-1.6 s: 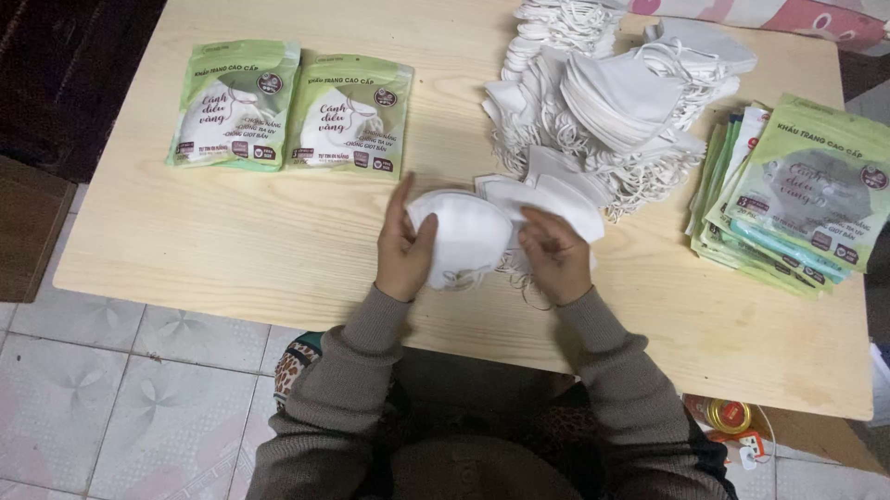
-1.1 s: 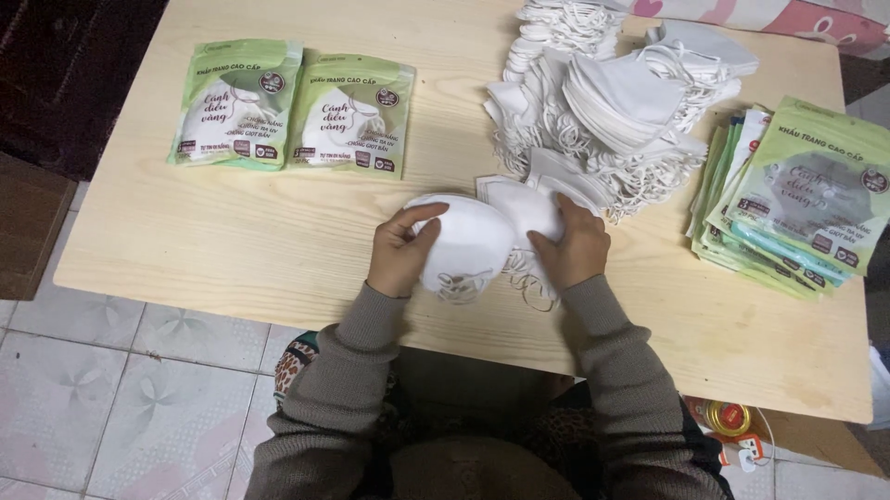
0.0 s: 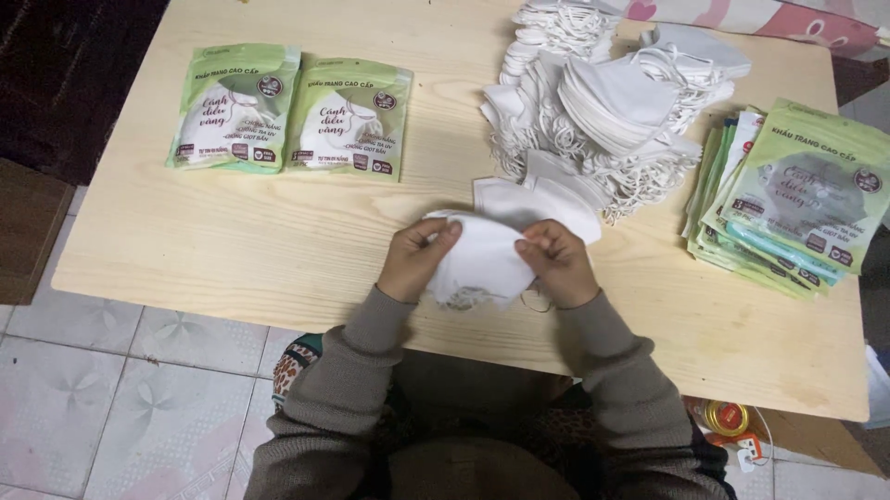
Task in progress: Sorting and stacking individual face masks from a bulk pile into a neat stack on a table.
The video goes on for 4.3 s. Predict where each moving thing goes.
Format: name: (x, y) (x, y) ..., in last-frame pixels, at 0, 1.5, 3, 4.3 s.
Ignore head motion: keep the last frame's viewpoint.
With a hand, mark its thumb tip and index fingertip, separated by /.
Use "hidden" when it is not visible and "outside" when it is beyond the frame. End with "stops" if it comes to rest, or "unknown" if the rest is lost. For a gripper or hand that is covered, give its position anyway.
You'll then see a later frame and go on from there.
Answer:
white face mask: (535, 210) (562, 208) (482, 258) hidden
white face mask: hidden hidden (519, 212) (501, 248)
left hand: (456, 225)/(460, 223) (439, 219)/(446, 228) (449, 228)/(457, 230) (458, 219)/(469, 218)
right hand: (512, 244)/(520, 233) (610, 203)/(617, 200) (529, 227)/(548, 209) (532, 233)/(539, 231)

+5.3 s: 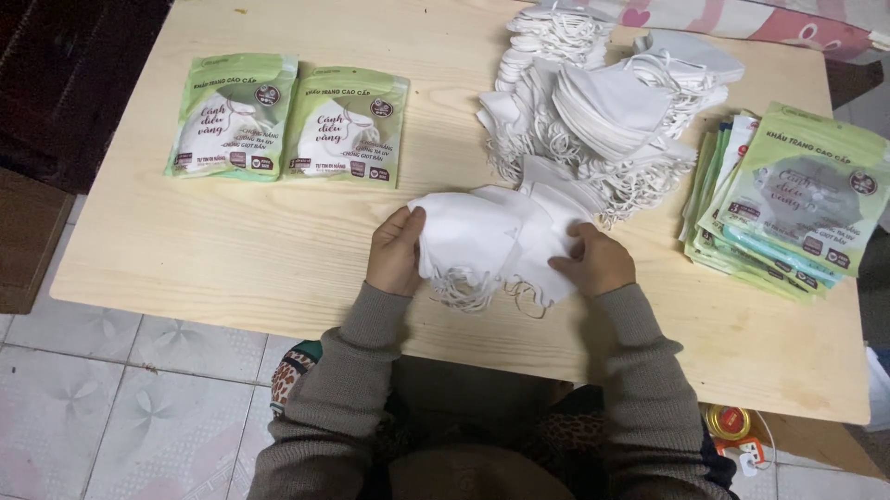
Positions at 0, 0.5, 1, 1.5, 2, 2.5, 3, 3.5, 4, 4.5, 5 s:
stack of white face masks: (466, 243) (470, 251) (479, 263) (488, 270) (477, 252) (475, 253) (481, 259) (489, 272) (492, 273) (487, 266) (484, 263)
white face mask: (552, 246) (575, 257) (514, 267) (499, 273) (480, 247) hidden hidden hidden hidden hidden hidden
white face mask: hidden hidden hidden hidden (554, 245) (558, 248) (564, 272) (504, 273) (495, 273) (490, 264) hidden
left hand: (421, 207)/(432, 201) (432, 217)/(444, 215) (453, 228)/(464, 223) (470, 236)/(481, 225) (440, 220)/(450, 211) (442, 218)/(451, 213) (455, 227)/(464, 220) (475, 237)/(483, 225) (474, 238)/(480, 227) (459, 231)/(463, 221) (456, 232)/(461, 222)
right hand: (553, 263)/(570, 236) (599, 246)/(612, 237) (530, 255)/(544, 249) (515, 259)/(527, 252) (559, 252)/(578, 234) (566, 254)/(576, 246) (572, 260)/(578, 246) (513, 261)/(523, 255) (513, 249)/(519, 248) (577, 236)/(592, 228) (619, 214)/(620, 216)

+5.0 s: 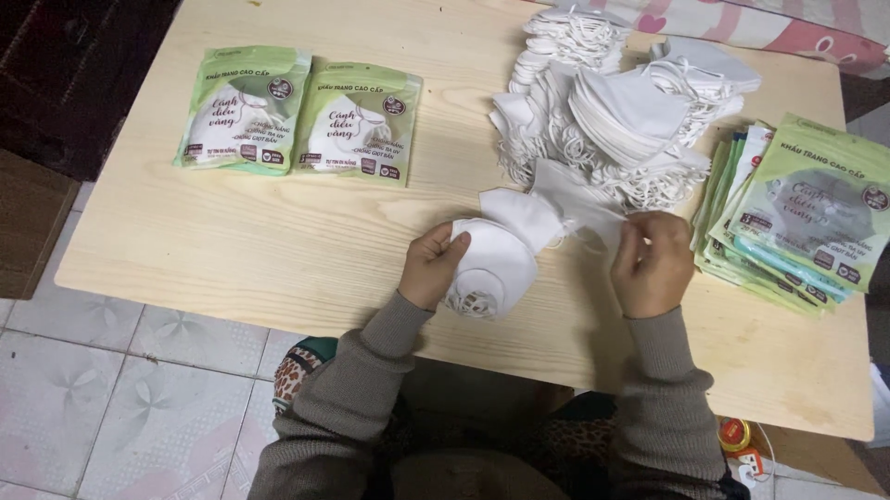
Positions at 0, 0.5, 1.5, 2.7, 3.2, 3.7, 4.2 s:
stack of white face masks: (491, 265) (490, 267) (484, 259) (484, 257) (428, 213) (424, 211) (478, 250)
white face mask: (584, 212) (517, 263) (488, 255) hidden hidden hidden hidden
white face mask: (519, 214) (519, 214) (519, 215) (488, 250) (430, 207) hidden hidden
small bunch of white face masks: hidden hidden hidden hidden (484, 267) (489, 258) (554, 215)
left hand: (463, 234)/(469, 223) (470, 231)/(480, 224) (456, 227)/(461, 218) (442, 218)/(456, 214) (387, 190)/(391, 180) (385, 194)/(387, 182) (450, 224)/(450, 212)
right hand: (629, 221)/(630, 222) (550, 245)/(549, 243) (541, 235)/(553, 229) (533, 252)/(532, 256) (512, 248)/(521, 236) (485, 269)/(500, 243) (568, 242)/(596, 213)

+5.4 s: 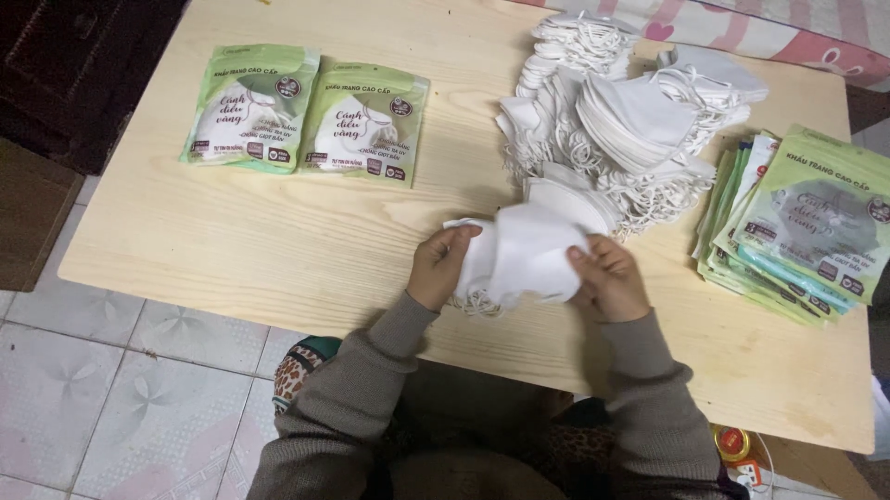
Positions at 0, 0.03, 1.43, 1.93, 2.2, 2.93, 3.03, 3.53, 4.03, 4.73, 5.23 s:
stack of white face masks: (477, 264) (477, 266) (492, 273) stops
white face mask: (535, 251) (526, 257) (495, 270) hidden hidden hidden hidden hidden hidden hidden hidden
white face mask: (567, 208) (567, 208) (579, 228) (519, 254) (518, 259) (511, 267) (511, 267) (502, 268) hidden hidden hidden
white face mask: hidden hidden hidden (565, 210) (565, 210) (565, 210) (565, 210) (558, 217) (578, 221) (510, 266) (504, 269)
right hand: (579, 244)/(578, 247) (572, 246)/(571, 250) (592, 233)/(612, 227) (535, 255)/(550, 251) (534, 257)/(547, 254) (520, 268)/(532, 245) (520, 266)/(532, 246) (582, 240)/(605, 218) (618, 226)/(630, 223) (541, 253)/(548, 255) (541, 243)/(539, 250)

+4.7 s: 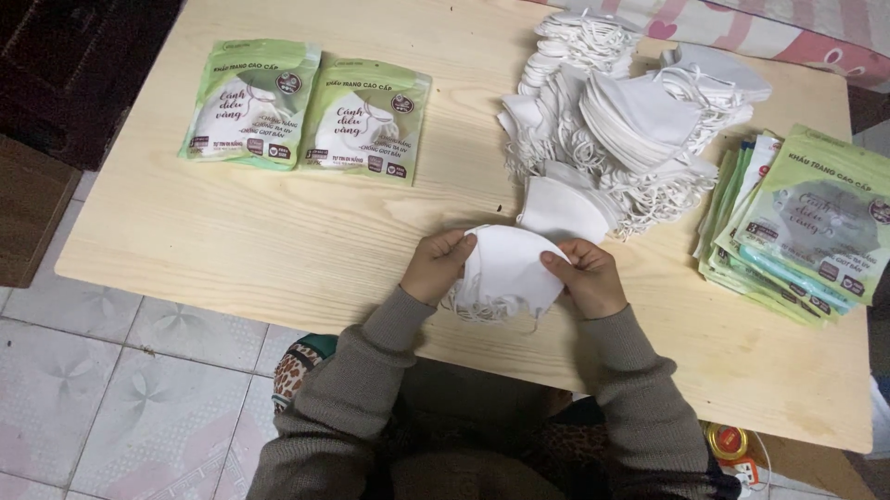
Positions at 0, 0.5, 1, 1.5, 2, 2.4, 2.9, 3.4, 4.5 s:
white face mask: (565, 210) (565, 210) (559, 215) (580, 220) (511, 262) (509, 264) (503, 266) hidden hidden
white face mask: hidden hidden hidden hidden (565, 210) (565, 210) (560, 211) (556, 217) (505, 263)
right hand: (543, 254)/(550, 255) (543, 243)/(541, 250) (574, 243)/(602, 216) (620, 229)/(627, 227) (535, 255)/(543, 257) (536, 257)/(543, 259) (557, 239)/(572, 233) (577, 235)/(590, 236) (541, 255)/(546, 253)

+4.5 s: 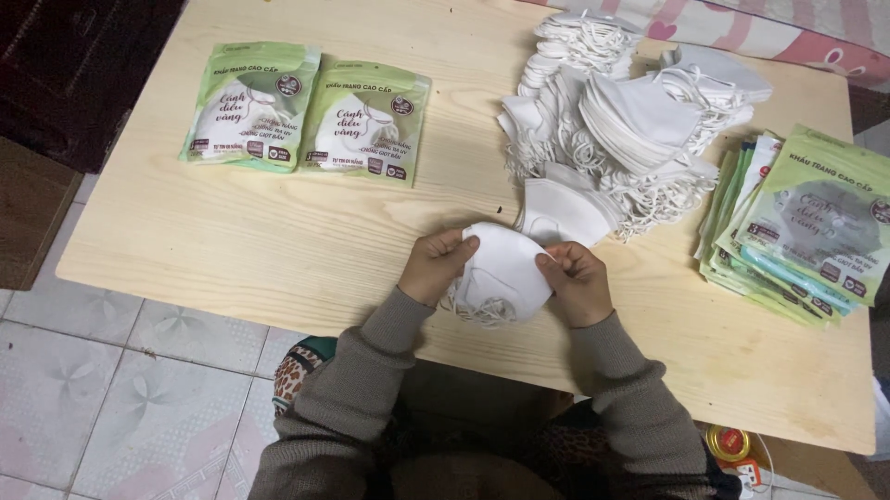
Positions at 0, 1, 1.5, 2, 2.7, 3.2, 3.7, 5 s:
stack of white face masks: (499, 271) (497, 273) (491, 274) (499, 271) (496, 274) (494, 276) (496, 275) (480, 270)
white face mask: (563, 211) (573, 223) (524, 255) (505, 266) (499, 270) hidden hidden hidden
white face mask: hidden hidden (565, 209) (565, 209) (557, 217) (576, 226) (506, 261) (483, 265)
white face mask: hidden hidden hidden hidden hidden hidden (560, 212) (566, 248)
left hand: (479, 237)/(483, 233) (476, 237)/(479, 234) (470, 236)/(477, 233) (473, 239)/(476, 235) (472, 239)/(476, 228) (468, 246)/(481, 235) (473, 233)/(478, 235) (460, 229)/(467, 226)
right hand: (540, 257)/(545, 255) (595, 231)/(611, 230) (549, 251)/(568, 230) (532, 254)/(541, 241) (566, 238)/(579, 233) (597, 234)/(621, 208) (534, 258)/(542, 233) (613, 240)/(629, 232)

